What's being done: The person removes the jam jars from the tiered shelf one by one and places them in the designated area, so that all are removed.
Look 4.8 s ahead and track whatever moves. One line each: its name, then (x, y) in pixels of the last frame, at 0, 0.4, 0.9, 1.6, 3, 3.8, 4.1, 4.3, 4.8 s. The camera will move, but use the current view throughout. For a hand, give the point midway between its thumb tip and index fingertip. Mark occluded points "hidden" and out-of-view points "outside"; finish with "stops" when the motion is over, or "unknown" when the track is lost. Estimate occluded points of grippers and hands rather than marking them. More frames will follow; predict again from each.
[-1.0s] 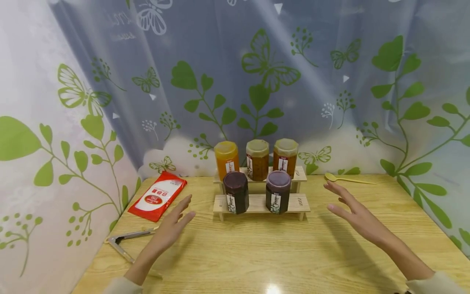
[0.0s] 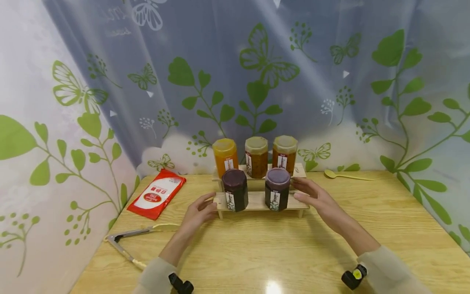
dark jam jar with light purple lid: (277, 189) (277, 189) (277, 189) (283, 193) (333, 180) (347, 179) (355, 182) (360, 182) (369, 184)
right hand: (291, 184) (282, 185) (276, 185) (281, 187) (327, 175) (341, 173) (347, 174) (353, 174) (361, 174)

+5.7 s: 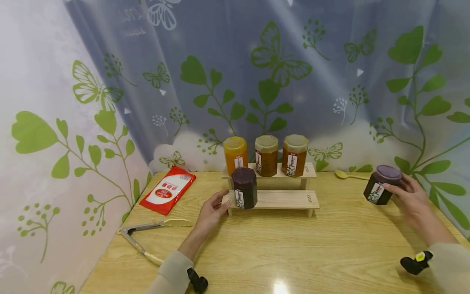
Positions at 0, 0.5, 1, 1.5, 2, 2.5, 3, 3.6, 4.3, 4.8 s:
dark jam jar with dark purple lid: (245, 189) (245, 189) (245, 189) (245, 189) (245, 189) (245, 189) (246, 188) (247, 191) (271, 190) (312, 184)
right hand: (384, 174) (391, 162) (342, 172) (298, 188) (266, 190) (250, 185) (244, 183) (245, 187) (269, 185) (308, 178)

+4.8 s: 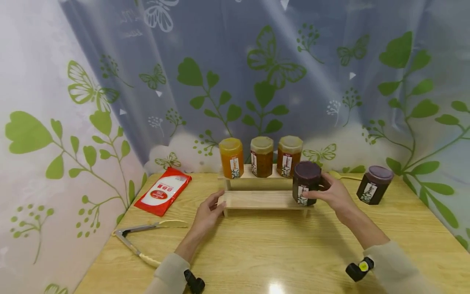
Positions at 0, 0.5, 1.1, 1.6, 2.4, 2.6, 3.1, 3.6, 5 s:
dark jam jar with dark purple lid: (306, 184) (338, 181) stops
right hand: (303, 179) (331, 176) (336, 175) (336, 176) (339, 173) (341, 169) (341, 161) (322, 159) (288, 153)

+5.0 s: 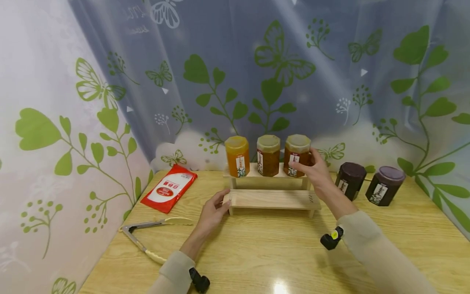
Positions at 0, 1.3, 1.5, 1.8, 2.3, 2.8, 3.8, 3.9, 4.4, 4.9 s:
amber jam jar with cream lid: (297, 156) (323, 172) (332, 178) (352, 185) (391, 196) (406, 206) (398, 207) stops
right hand: (295, 152) (318, 167) (327, 173) (346, 178) (381, 188) (397, 196) (390, 201) (389, 201) (396, 193) (422, 175)

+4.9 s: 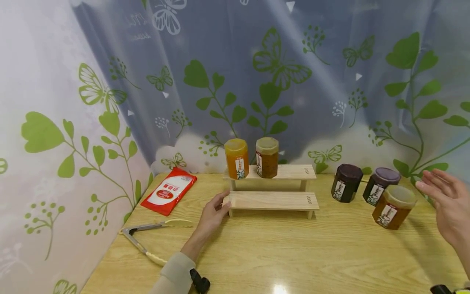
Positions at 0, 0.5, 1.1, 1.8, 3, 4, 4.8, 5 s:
brown jam jar with cream lid: (267, 158) (267, 158) (267, 158) (267, 158) (269, 160) (302, 179) (346, 196) (352, 200)
right hand: (416, 175) (372, 167) (317, 160) (282, 158) (266, 157) (298, 172) (339, 188) (345, 191)

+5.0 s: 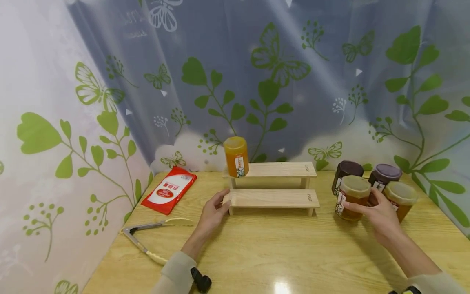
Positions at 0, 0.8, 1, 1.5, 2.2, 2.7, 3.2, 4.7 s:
right hand: (345, 189) (351, 194) (352, 194) (356, 188) (359, 173) (326, 167) (289, 161) (238, 155)

